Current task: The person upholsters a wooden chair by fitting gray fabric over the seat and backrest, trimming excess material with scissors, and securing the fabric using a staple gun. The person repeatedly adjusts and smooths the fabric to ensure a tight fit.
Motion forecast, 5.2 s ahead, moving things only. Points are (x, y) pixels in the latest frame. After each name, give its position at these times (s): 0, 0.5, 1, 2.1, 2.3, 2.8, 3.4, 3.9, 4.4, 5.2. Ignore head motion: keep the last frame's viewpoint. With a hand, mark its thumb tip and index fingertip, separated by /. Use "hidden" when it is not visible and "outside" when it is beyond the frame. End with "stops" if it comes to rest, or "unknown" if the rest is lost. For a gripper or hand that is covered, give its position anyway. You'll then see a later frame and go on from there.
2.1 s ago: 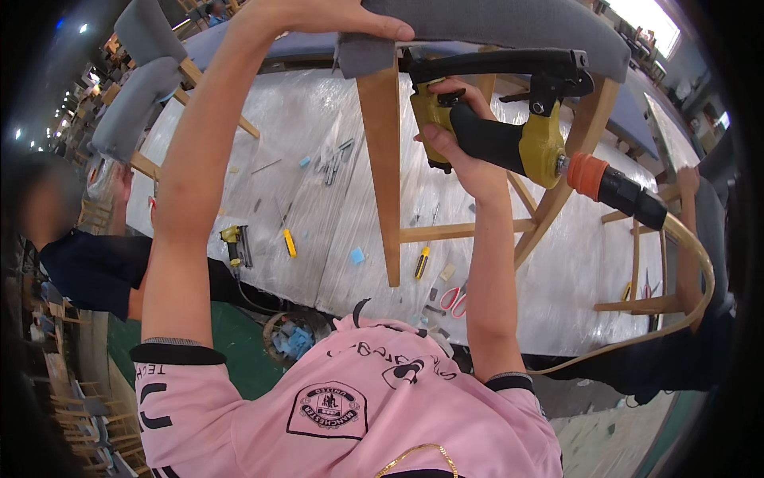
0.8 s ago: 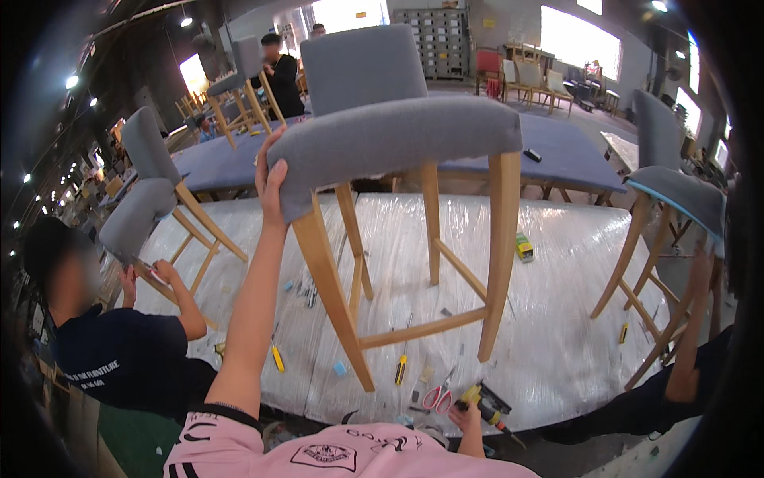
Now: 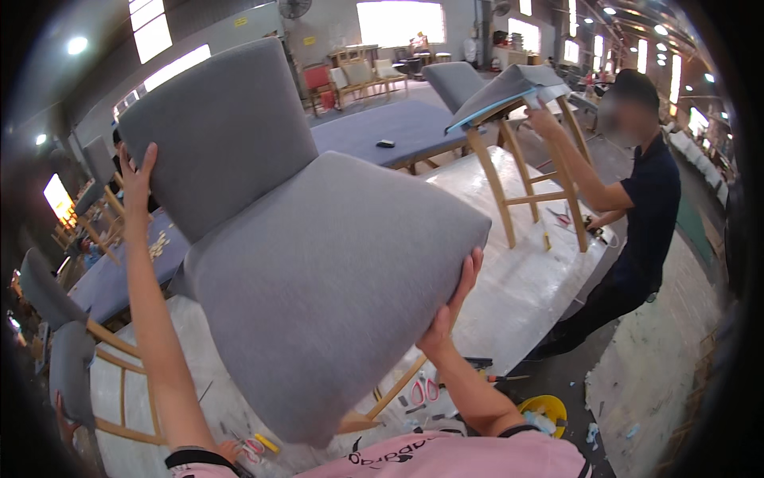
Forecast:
gray upholstered wooden chair: (316, 257) (285, 274) (253, 275) (295, 282) (303, 254) (296, 227) (296, 228) (315, 237) stops
red and white handled scissors: (424, 388) (424, 388) (424, 388) (424, 388) (424, 388) (420, 385) (437, 370) (412, 300) (410, 280) (407, 283)
left hand: (152, 144)/(136, 140) (101, 194)/(104, 189) (79, 312)/(69, 315) (102, 299)/(52, 309) (123, 225)/(71, 231) (152, 163)/(99, 167) (367, 308)/(354, 287) (390, 241)/(383, 234) stops
right hand: (441, 305)/(469, 253) (387, 299)/(404, 236) (367, 227)/(379, 189) (436, 333)/(450, 304) (419, 368)/(418, 358) (419, 399)/(426, 386) (431, 380)/(430, 364) (404, 310)/(400, 292) (396, 286)/(394, 270) (390, 290)/(390, 267)

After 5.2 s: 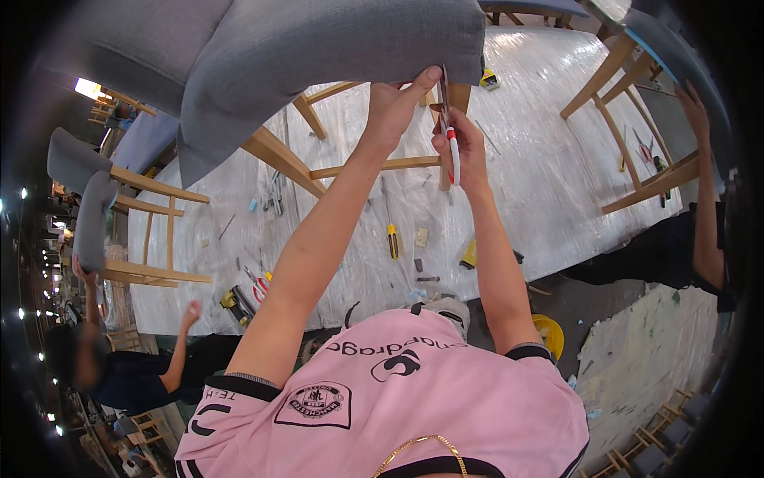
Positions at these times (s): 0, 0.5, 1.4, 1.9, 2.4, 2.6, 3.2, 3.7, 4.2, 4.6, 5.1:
gray upholstered wooden chair: (328, 54) (328, 53) (331, 53) (325, 51) (304, 54) (309, 57) (283, 61) (278, 50) (283, 52) (287, 51) (290, 49)
red and white handled scissors: (450, 134) (449, 135) (448, 193) (435, 253) stops
left hand: (438, 70)/(430, 62) (437, 72)/(427, 65) (436, 68)/(422, 56) (356, 111)/(351, 105) (238, 124)/(235, 115) (236, 135)/(236, 127) (184, 165)/(194, 152) (176, 169)/(168, 164) outside (397, 22)/outside outside
right hand: (426, 137)/(434, 108) (422, 135)/(435, 112) (429, 194)/(436, 175) (442, 223)/(454, 208) (459, 102)/(452, 91) (473, 110)/(463, 101) (451, 126)/(467, 107) (422, 31)/(382, 51) (420, 44)/(383, 54) (407, 44)/(377, 46) (400, 36)/(388, 30)

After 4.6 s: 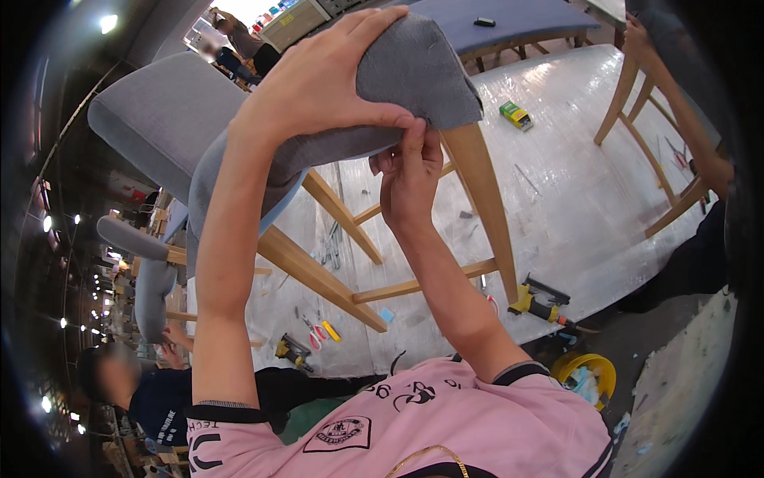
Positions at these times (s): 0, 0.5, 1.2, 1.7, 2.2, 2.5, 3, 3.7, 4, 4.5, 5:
gray upholstered wooden chair: (322, 146) (325, 141) (314, 140) (321, 157) (279, 146) (276, 157) (364, 209) (296, 157) (293, 154) (297, 139) (294, 149)
yellow and black pneumatic staple gun: (541, 302) (541, 302) (541, 302) (541, 302) (541, 302) (541, 302) (541, 302) (572, 273) (554, 286) (445, 219) (446, 205)
left hand: (405, 110)/(404, 9) (416, 80)/outside (415, 72)/(368, 4) (414, 111)/(402, 14) (429, 123)/(416, 21) (426, 116)/(407, 24) (399, 81)/(372, 13) (432, 74)/(413, 13) (430, 72)/(408, 16) (413, 87)/(407, 17) (406, 87)/(418, 25)
right hand: (421, 124)/(398, 127) (417, 114)/(406, 108) (430, 119)/(416, 115) (426, 128)/(415, 119) (432, 108)/(388, 93) (433, 207)/(425, 227) (542, 312)/(535, 314) (589, 263)/(584, 253) (560, 242)/(587, 243) (446, 196)/(462, 165) (419, 205)/(438, 195)

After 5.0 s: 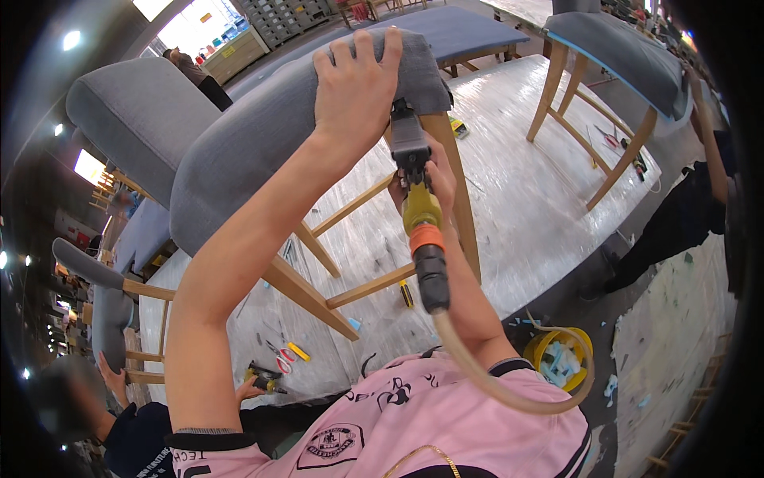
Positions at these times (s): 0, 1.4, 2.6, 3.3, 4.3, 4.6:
gray upholstered wooden chair: (275, 137) (298, 119) (281, 127) (315, 128) (343, 178) (350, 192)
yellow and black pneumatic staple gun: (414, 167) (510, 282) (501, 280) stops
left hand: (371, 85)/(387, 34) (315, 41)/(316, 45) (347, 26)/(342, 31) (355, 28)/(350, 30) unknown
right hand: (386, 181)/(402, 170) (497, 284)/(491, 296) (411, 89)/(437, 84) (421, 103)/(432, 109) (545, 286)/(538, 293) (472, 306)/(470, 297)

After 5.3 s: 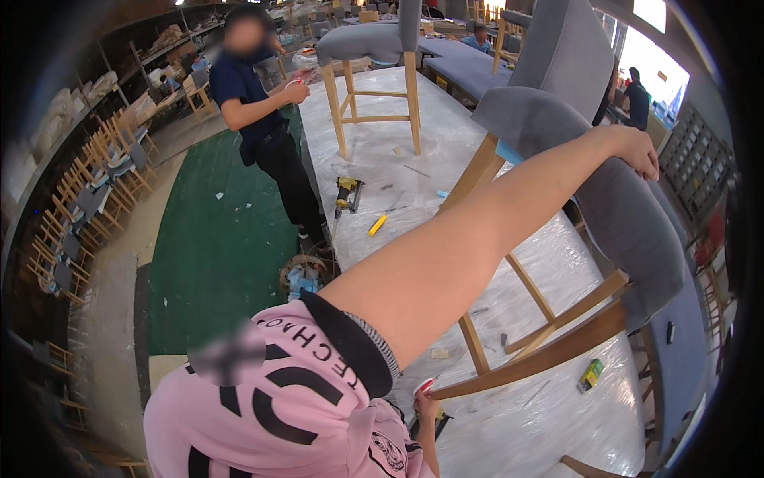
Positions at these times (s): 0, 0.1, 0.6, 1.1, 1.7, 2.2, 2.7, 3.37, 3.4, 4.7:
gray upholstered wooden chair: (591, 197) (594, 198) (601, 217) (595, 176) (598, 188) (599, 207) (594, 208) (581, 210) (582, 209) (585, 204)
red and white handled scissors: (424, 388) (427, 399) (468, 422) (494, 421) (492, 428) (574, 422) (619, 421) (621, 412) (622, 411) (628, 398)
left hand: (653, 180)/(650, 177) (654, 181)/(651, 178) (664, 156)/(663, 154) (595, 328)/(606, 281) (574, 341)/(586, 294) (624, 291)/(619, 270) (612, 321)/(609, 328) (606, 333)/(599, 340) stops
right hand: (419, 391)/(422, 393) (426, 396)/(429, 399) (464, 428)/(474, 421) (485, 422)/(495, 417) (482, 424)/(488, 420) (557, 423)/(580, 408) (602, 428)/(615, 409) (604, 419)/(618, 402) (604, 417)/(618, 400) (612, 409)/(620, 391)

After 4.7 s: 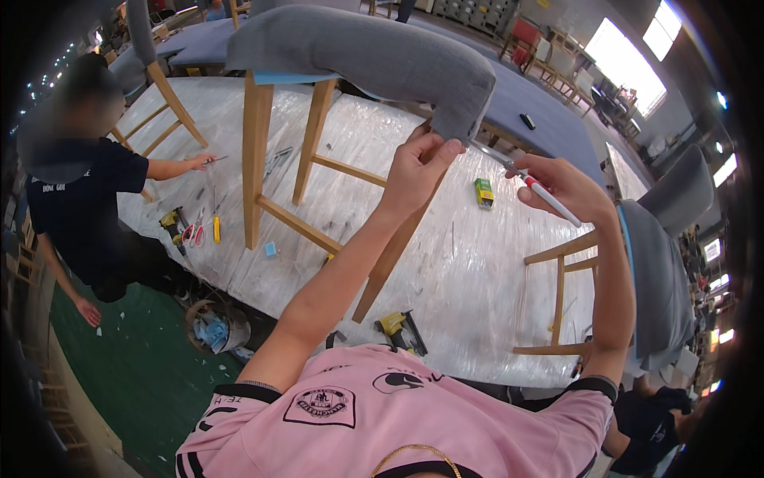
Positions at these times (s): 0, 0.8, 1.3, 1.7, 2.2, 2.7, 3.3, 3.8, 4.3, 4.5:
gray upholstered wooden chair: (362, 69) (355, 70) (360, 74) (376, 92) (394, 85) (347, 81) (308, 113) (323, 94) (430, 102) (445, 98)
red and white handled scissors: (525, 178) (506, 166) (518, 217) (478, 245) (469, 237) (477, 138) (472, 155) (475, 185) (489, 231) (493, 231)
left hand: (457, 145)/(458, 155) (456, 153)/(456, 160) (448, 170)/(436, 190) (379, 165)/(386, 152) (429, 185)/(390, 152) (456, 189)/(412, 162) (436, 239)/(390, 203) (360, 192)/(322, 164) (431, 176)/(403, 142) (442, 180)/(419, 132)
right hand: (518, 194)/(513, 180) (490, 179)/(496, 168) (520, 232)/(495, 205) (474, 244)/(457, 236) (467, 228)/(456, 219) (496, 136)/(478, 120) (483, 142)/(471, 128) (492, 178)/(471, 164) (509, 222)/(492, 208) (511, 223)/(495, 209)

